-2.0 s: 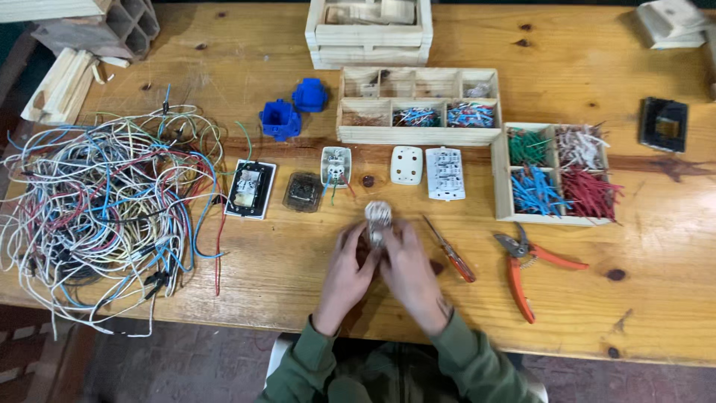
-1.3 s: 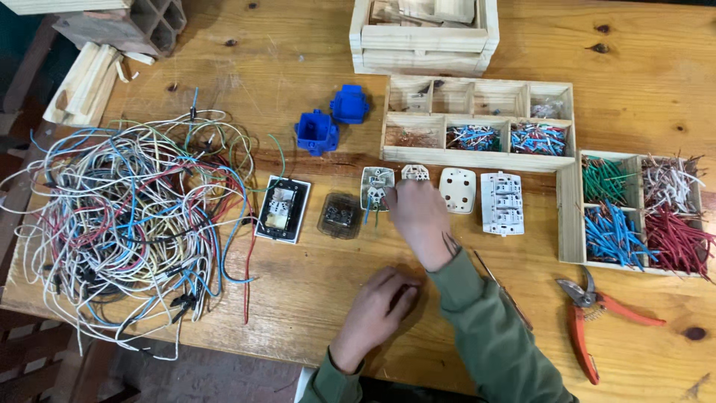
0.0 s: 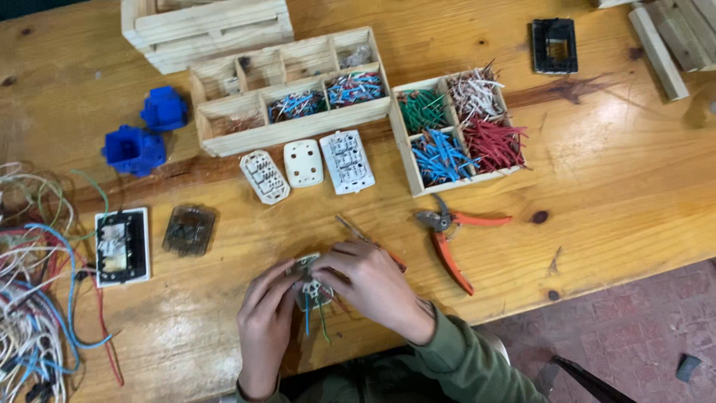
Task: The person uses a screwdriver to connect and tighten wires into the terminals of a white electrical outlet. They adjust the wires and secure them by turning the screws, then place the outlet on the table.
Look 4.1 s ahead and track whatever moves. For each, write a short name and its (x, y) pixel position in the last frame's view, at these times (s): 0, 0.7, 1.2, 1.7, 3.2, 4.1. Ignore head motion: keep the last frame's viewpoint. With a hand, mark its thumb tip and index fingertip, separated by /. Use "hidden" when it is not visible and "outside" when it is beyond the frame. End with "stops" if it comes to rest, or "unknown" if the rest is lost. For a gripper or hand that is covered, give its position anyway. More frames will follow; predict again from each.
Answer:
orange-handled screwdriver: (367, 240) (367, 240) (367, 240) (367, 240) (367, 240) (360, 298)
small blue wire piece: hidden (283, 269) (339, 277) (385, 321) hidden hidden
left hand: (299, 284)/(302, 272) (296, 266)/(295, 265) (348, 288)/(359, 287) (365, 331)/(367, 337) (326, 310)/(294, 259) (318, 299)/(283, 258)
right hand: (312, 275)/(316, 272) (504, 88)/(514, 77) (464, 223)/(459, 210) (389, 329)/(388, 327) (335, 303)/(339, 305) (355, 299)/(364, 296)

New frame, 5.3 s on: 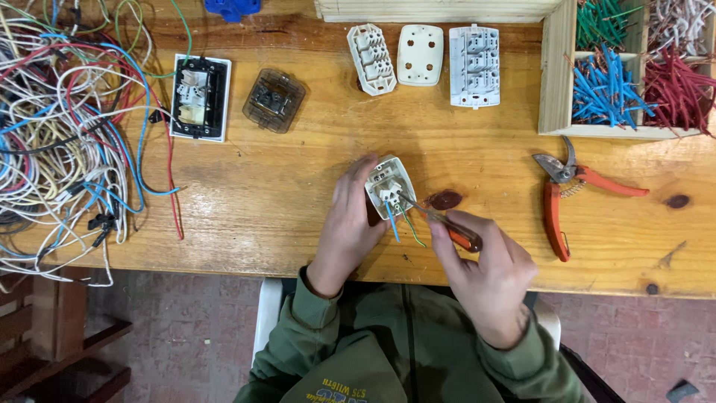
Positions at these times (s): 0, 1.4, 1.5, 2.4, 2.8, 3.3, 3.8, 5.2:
orange-handled screwdriver: (444, 225) (432, 210) (433, 210) (423, 206) (426, 210) (411, 202) (406, 202) (412, 204)
right hand: (439, 219)/(451, 220) (433, 212)/(452, 213) (432, 210)/(455, 213) (413, 210)/(460, 229) (408, 228)/(432, 189) (443, 214)/(424, 216) (457, 228)/(421, 208) (450, 223)/(447, 215)

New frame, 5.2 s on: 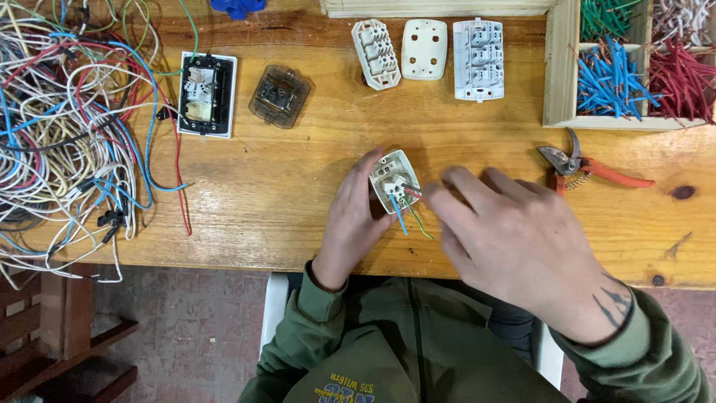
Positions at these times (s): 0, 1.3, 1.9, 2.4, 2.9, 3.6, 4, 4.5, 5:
orange-handled screwdriver: (417, 194) (412, 195) (414, 196) (415, 198) (436, 206) (427, 203) stops
right hand: (455, 212)/(452, 203) (460, 230)/(418, 196) (455, 224)/(426, 203) (453, 217)/(427, 200) (438, 204)/(460, 204) (424, 209)/(442, 211) (420, 209)/(444, 215) (427, 208)/(440, 204) (431, 221)/(431, 199)

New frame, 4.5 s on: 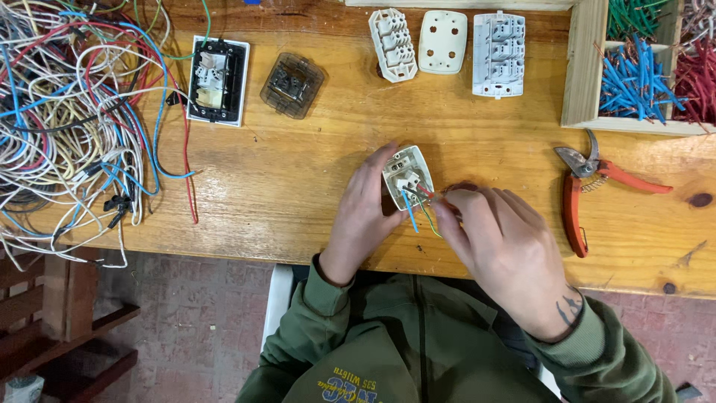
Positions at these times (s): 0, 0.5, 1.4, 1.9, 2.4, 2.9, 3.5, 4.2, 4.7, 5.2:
orange-handled screwdriver: (441, 201) (435, 202) (423, 201) (423, 200) (431, 197) (436, 197) (439, 200) (457, 216) (438, 203) (441, 207)
right hand: (441, 206)/(454, 202) (444, 219)/(445, 196) (421, 208)/(448, 210) (421, 206)/(448, 208) (448, 207)/(427, 195) (429, 203)/(456, 200) (440, 201)/(461, 205) (470, 200)/(479, 233) (439, 211)/(464, 211) (433, 216)/(447, 178)

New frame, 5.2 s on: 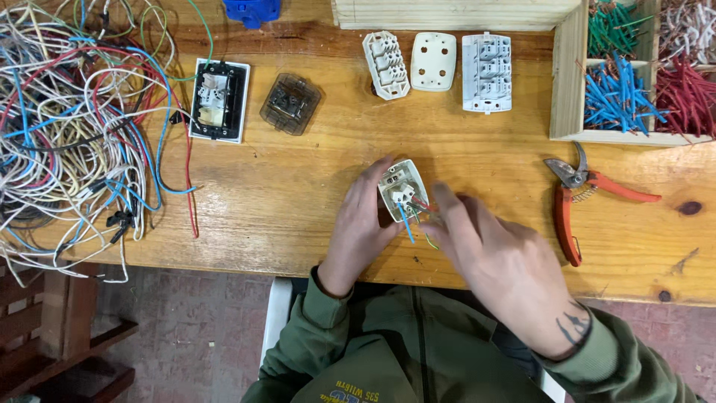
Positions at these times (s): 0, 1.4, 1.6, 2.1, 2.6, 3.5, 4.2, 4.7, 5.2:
white electrical outlet box: (403, 190) (398, 187) (400, 187) (389, 182) (384, 182) (391, 197) (398, 191) (404, 181) (391, 192)
short green-yellow wire: (425, 234) (423, 228) (425, 228) (417, 223) (412, 219) (708, 70) hidden hidden hidden
short red wire: (423, 204) (424, 204) (427, 203) (421, 197) (419, 197) (422, 218) (432, 204) (435, 204) outside
left hand: (410, 216)/(391, 161) (407, 213)/(383, 160) (407, 215)/(385, 160) (408, 210)/(369, 156) (405, 208)/(358, 157) (412, 225)/(375, 164) (420, 212)/(387, 157) (420, 204)/(389, 151) (409, 221)/(378, 161)
right hand: (427, 226)/(440, 188) (396, 306)/(388, 287) (393, 318)/(401, 283) (397, 317)/(389, 290) (426, 232)/(434, 228) outside (533, 199)/(547, 183) (444, 220)/(447, 209) outside

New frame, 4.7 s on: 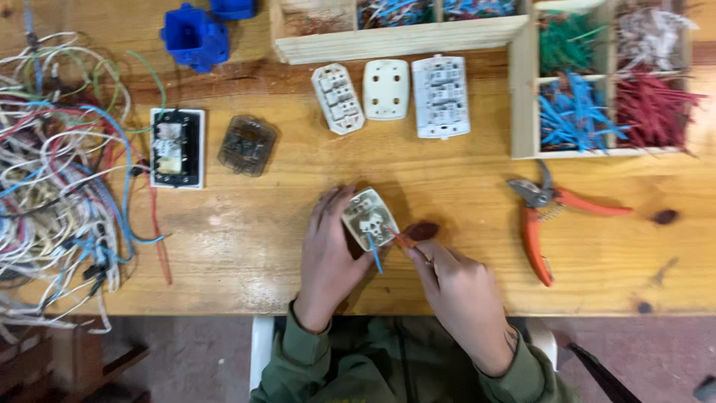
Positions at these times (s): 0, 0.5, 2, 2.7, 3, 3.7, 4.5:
orange-handled screwdriver: hidden hidden hidden hidden (431, 268) (408, 265) (401, 261)
short red wire: (403, 240) (687, 148) hidden hidden hidden hidden hidden
left hand: (388, 241)/(351, 191) (383, 253)/(347, 195) (384, 242)/(344, 196) (380, 235)/(338, 193) (379, 234)/(338, 193) stops
right hand: (413, 256)/(416, 244) (704, 148)/(695, 162) (392, 258)/(406, 264) (438, 245)/(433, 240) (426, 276)/(419, 254) (400, 262)/(420, 264) (393, 261)/(413, 263)

